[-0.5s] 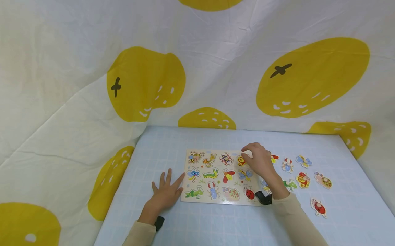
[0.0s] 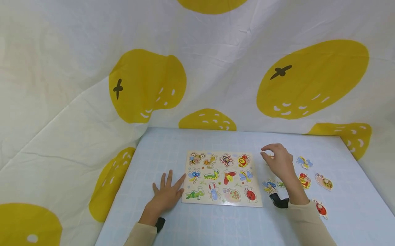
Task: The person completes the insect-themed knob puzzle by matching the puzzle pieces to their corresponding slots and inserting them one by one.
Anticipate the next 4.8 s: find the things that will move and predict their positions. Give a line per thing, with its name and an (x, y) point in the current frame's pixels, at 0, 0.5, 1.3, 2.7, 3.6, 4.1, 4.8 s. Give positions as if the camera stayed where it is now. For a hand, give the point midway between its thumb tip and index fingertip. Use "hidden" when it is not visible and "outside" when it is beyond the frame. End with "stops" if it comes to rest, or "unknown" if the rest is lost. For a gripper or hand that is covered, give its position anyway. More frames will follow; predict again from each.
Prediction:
red and yellow bug puzzle piece: (304, 181) (304, 181) (304, 181) (303, 181) (304, 181) (303, 180) (294, 177)
right hand: (263, 153) (286, 158) (308, 172) (309, 183) (309, 183) (308, 183) (299, 178)

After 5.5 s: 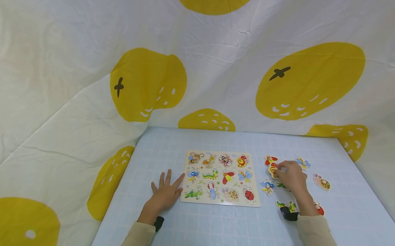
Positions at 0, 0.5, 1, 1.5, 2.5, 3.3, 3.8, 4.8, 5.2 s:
red and yellow bug puzzle piece: (274, 170) (262, 167) (254, 167) (248, 163) (243, 161) stops
right hand: (277, 172) (265, 168) (257, 167) (251, 164) (244, 162) (243, 162) (243, 162) (245, 161) (248, 160)

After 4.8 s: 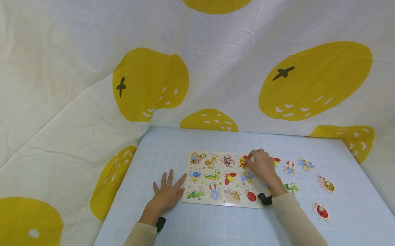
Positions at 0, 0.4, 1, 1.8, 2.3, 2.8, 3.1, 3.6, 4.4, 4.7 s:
right hand: (248, 162) (250, 161) (256, 162) (267, 171) (270, 178) (271, 187) (271, 190) stops

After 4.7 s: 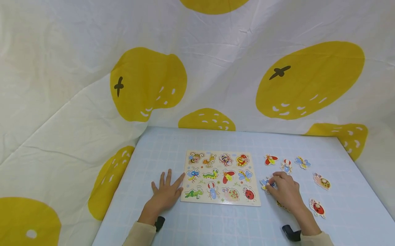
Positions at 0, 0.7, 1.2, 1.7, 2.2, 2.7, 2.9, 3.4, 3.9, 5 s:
blue mosquito puzzle piece: (267, 183) (260, 180) (250, 177) (236, 175) (225, 174) (214, 174) (208, 176) (198, 175) (193, 176) (192, 176)
right hand: (269, 189) (262, 184) (250, 180) (239, 179) (227, 178) (216, 178) (210, 179) (199, 178) (193, 177) (191, 178)

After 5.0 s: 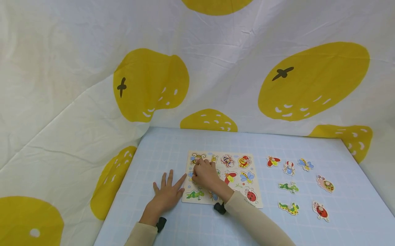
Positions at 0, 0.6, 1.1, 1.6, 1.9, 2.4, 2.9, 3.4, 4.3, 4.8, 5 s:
right hand: (193, 178) (193, 177) (197, 171) (205, 169) (213, 167) (228, 166) (239, 165) (254, 166) (281, 180) (288, 196) (289, 202)

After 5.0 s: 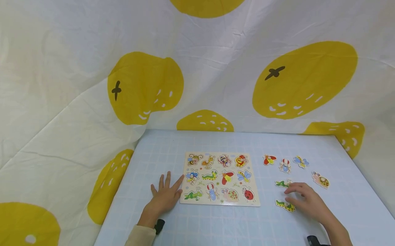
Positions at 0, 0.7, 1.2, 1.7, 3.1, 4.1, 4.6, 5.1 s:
green caterpillar puzzle piece: (285, 206) (285, 206) (285, 205) (285, 203) (271, 195) (248, 179) (234, 176) (222, 175)
right hand: (285, 199) (288, 208) (286, 209) (285, 207) (272, 197) (249, 183) (235, 180) (223, 178)

